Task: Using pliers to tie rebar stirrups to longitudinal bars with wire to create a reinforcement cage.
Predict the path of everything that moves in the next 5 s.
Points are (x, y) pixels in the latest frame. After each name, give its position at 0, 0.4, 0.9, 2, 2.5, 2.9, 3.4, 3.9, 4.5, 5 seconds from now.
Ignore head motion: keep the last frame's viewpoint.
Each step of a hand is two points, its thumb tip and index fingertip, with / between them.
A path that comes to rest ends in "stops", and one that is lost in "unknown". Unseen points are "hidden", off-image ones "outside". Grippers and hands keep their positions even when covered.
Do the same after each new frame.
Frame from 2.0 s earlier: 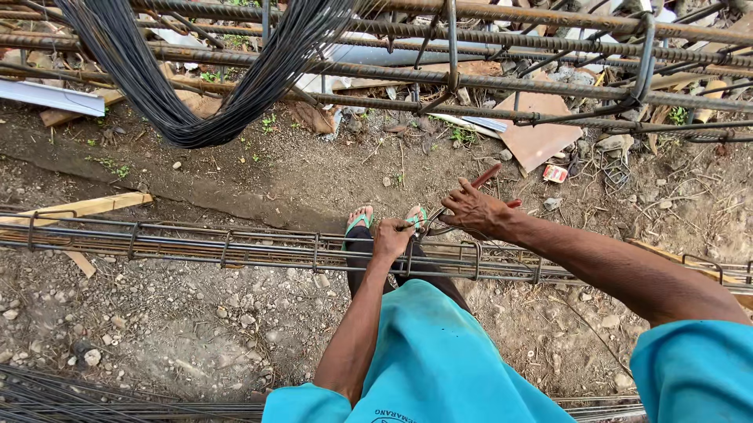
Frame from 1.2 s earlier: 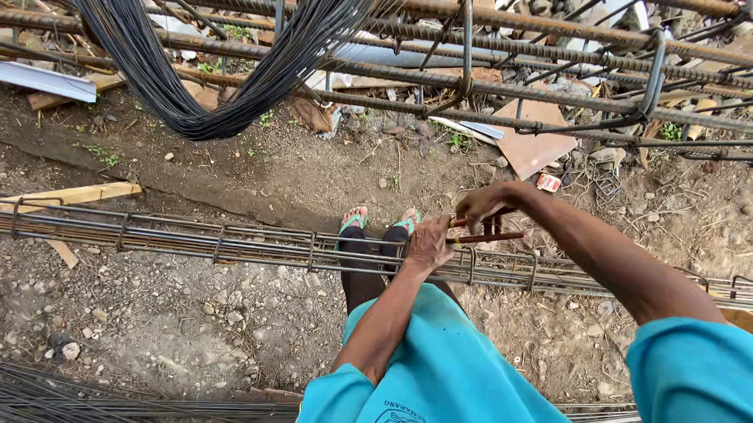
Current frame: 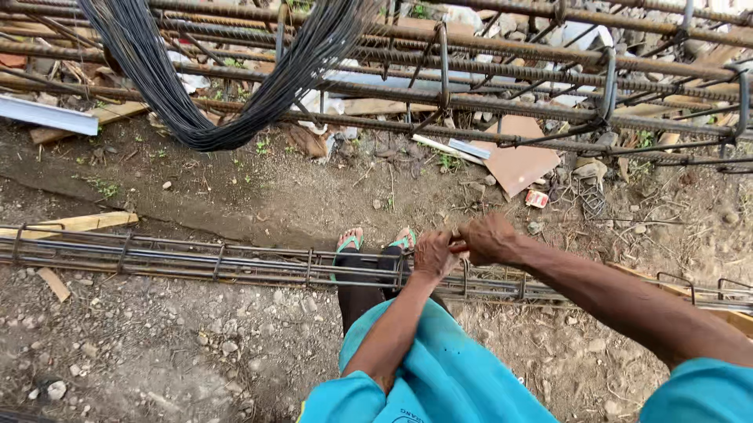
red-handled pliers: (461, 243) (476, 249) (427, 354) (427, 403) (434, 384) (420, 359) (407, 331) (404, 330) (400, 319) (400, 321)
thin piece of tie wire: (456, 239) (466, 245) (398, 340) (410, 398) (405, 353) (402, 324) (399, 295) (395, 293) (392, 286) (405, 292)
left hand: (462, 245)/(453, 242) (473, 257)/(470, 240) (395, 331)/(392, 332) (416, 410)/(416, 400) (399, 299)/(390, 291) (398, 303)/(395, 301) (397, 292)/(392, 293) (385, 276)/(386, 280) (395, 283)/(398, 288) (413, 298)/(414, 295)
right hand: (479, 247)/(473, 239) (495, 254)/(479, 242) (449, 373)/(446, 373) (427, 412)/(424, 395) (422, 360)/(418, 350) (419, 331)/(420, 325) (401, 306)/(402, 305) (398, 309)/(397, 311) (395, 290)/(398, 295) (395, 294)/(407, 294)

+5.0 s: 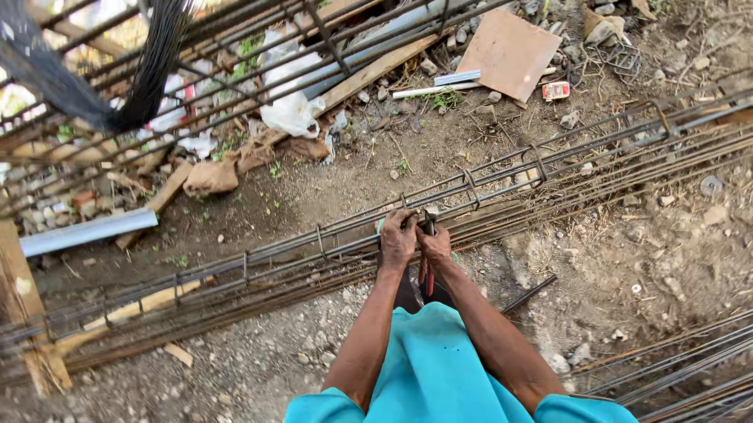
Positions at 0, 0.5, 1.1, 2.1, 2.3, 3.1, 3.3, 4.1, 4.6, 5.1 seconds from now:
red-handled pliers: (428, 250) (428, 249) (436, 248) (431, 246) (437, 245) (407, 269) (429, 299) (428, 287) (423, 289) (426, 295)
thin piece of tie wire: (414, 217) (411, 218) (415, 218) (410, 223) (416, 221) (407, 226) (409, 225) (406, 241) (416, 243) hidden
left hand: (416, 215)/(415, 211) (418, 219)/(408, 225) (416, 221)/(395, 213) (412, 222)/(413, 227) (421, 228)/(411, 236) (418, 217)/(407, 227) (415, 223)/(409, 229) (401, 245)/(395, 237) (433, 236)/(436, 250) (440, 253)/(438, 269)
right hand: (408, 225)/(427, 225) (412, 229)/(416, 232) (417, 230)/(418, 234) (412, 236)/(421, 236) (417, 233)/(424, 229) (396, 249)/(392, 252) (413, 260)/(428, 264) (415, 282)/(411, 272) (427, 305)/(415, 308) (406, 319)/(424, 314)

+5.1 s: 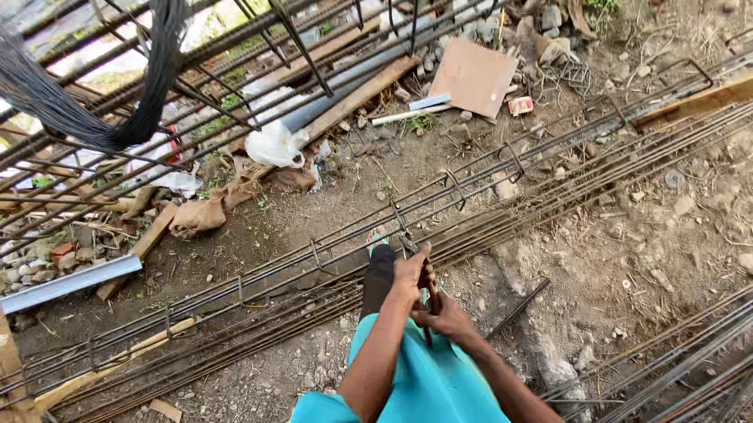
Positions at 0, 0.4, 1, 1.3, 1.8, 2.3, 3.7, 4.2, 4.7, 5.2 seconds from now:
red-handled pliers: (426, 288) (422, 272) (503, 292) (532, 259) (510, 196) (547, 151) (583, 102) (570, 111) (567, 111) (582, 97)
left hand: (434, 245)/(434, 262) (436, 247)/(427, 255) (480, 229)/(487, 238) (485, 213)/(512, 230) (469, 147)/(489, 151) (440, 148)/(442, 160) (473, 171)/(422, 165) (519, 173)/(487, 129) (502, 176)/(481, 134) (486, 181)/(471, 136)
right hand: (408, 314)/(426, 308) (408, 300)/(421, 310) (475, 306)/(484, 302) (513, 287)/(511, 260) (489, 206)/(484, 176) (521, 140)/(512, 142) (579, 108)/(578, 104) (561, 121)/(560, 118) (557, 120)/(561, 116) (567, 97)/(569, 101)

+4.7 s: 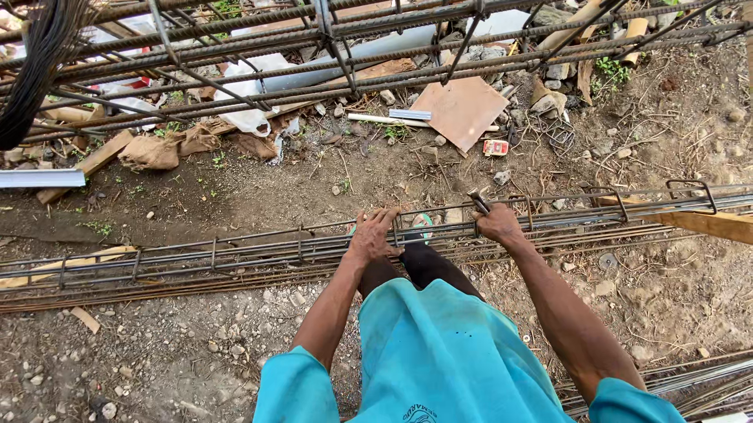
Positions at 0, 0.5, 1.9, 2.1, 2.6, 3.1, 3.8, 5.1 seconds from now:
red-handled pliers: (487, 211) (495, 210) (436, 230) (421, 225) (413, 222) (409, 224) (405, 241) (405, 233)
left hand: (403, 254)/(399, 208) (388, 252)/(388, 208) (381, 215)/(379, 218) (383, 205)/(384, 212) (379, 205)/(380, 209) (369, 201)/(371, 202) (380, 199)/(382, 203) (403, 231)/(404, 224)
right hand: (474, 218)/(483, 212) (481, 206)/(487, 207) (417, 234)/(418, 233) (409, 231)/(408, 230) (395, 221)/(400, 224) (393, 218)/(399, 228) (386, 226)/(398, 231) (390, 242)/(401, 232)

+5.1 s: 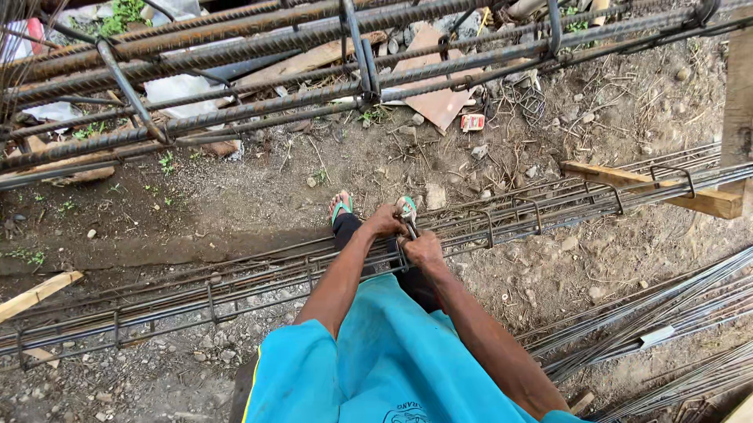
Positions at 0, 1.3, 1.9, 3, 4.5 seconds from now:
red-handled pliers: (415, 241) (426, 233) (433, 224) (432, 243) (417, 252)
left hand: (408, 234)/(407, 225) (401, 241)/(397, 225) (404, 242)/(398, 227) (407, 242)/(403, 221) (394, 217)/(394, 222)
right hand: (402, 253)/(411, 240) (410, 235)/(411, 236) (416, 229)/(410, 224) (410, 236)/(411, 233) (398, 237)/(405, 236)

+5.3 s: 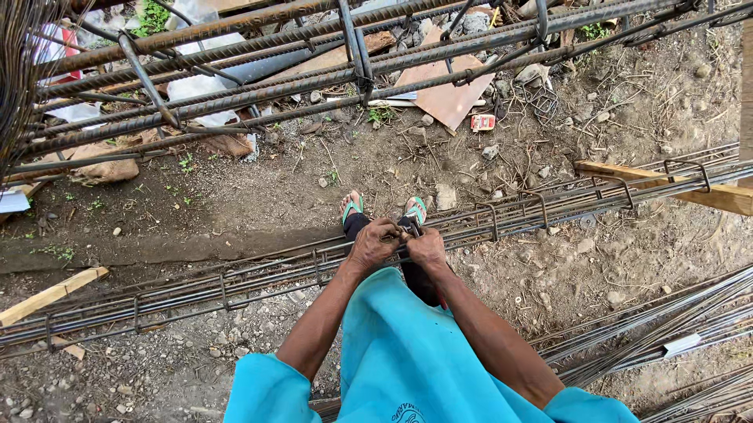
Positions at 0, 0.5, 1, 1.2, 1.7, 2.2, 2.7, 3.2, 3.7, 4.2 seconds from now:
red-handled pliers: (422, 249) (422, 249) (424, 252) (421, 247) (421, 245) (430, 238) (408, 205) (426, 213) (398, 190) (445, 239)
thin piece of tie wire: (400, 235) (397, 237) (399, 236) (400, 234) (399, 235) (396, 229) (390, 224) (393, 223) (391, 215) (427, 192)
left hand: (400, 240)/(397, 238) (398, 241)/(397, 235) (398, 238)/(391, 234) (398, 235)/(392, 230) (406, 240)/(400, 230) (407, 235)/(401, 227) (403, 230)/(399, 226) (401, 231)/(400, 228) (397, 226)/(401, 229) (399, 209)/(391, 209)
right hand: (403, 236)/(410, 236) (404, 237)/(410, 234) (402, 238)/(406, 240) (403, 234)/(408, 236) (405, 241)/(412, 235) (403, 221)/(406, 220) (395, 217)/(397, 214) (423, 222)/(426, 220) (397, 203)/(397, 201) (450, 251)/(435, 229)

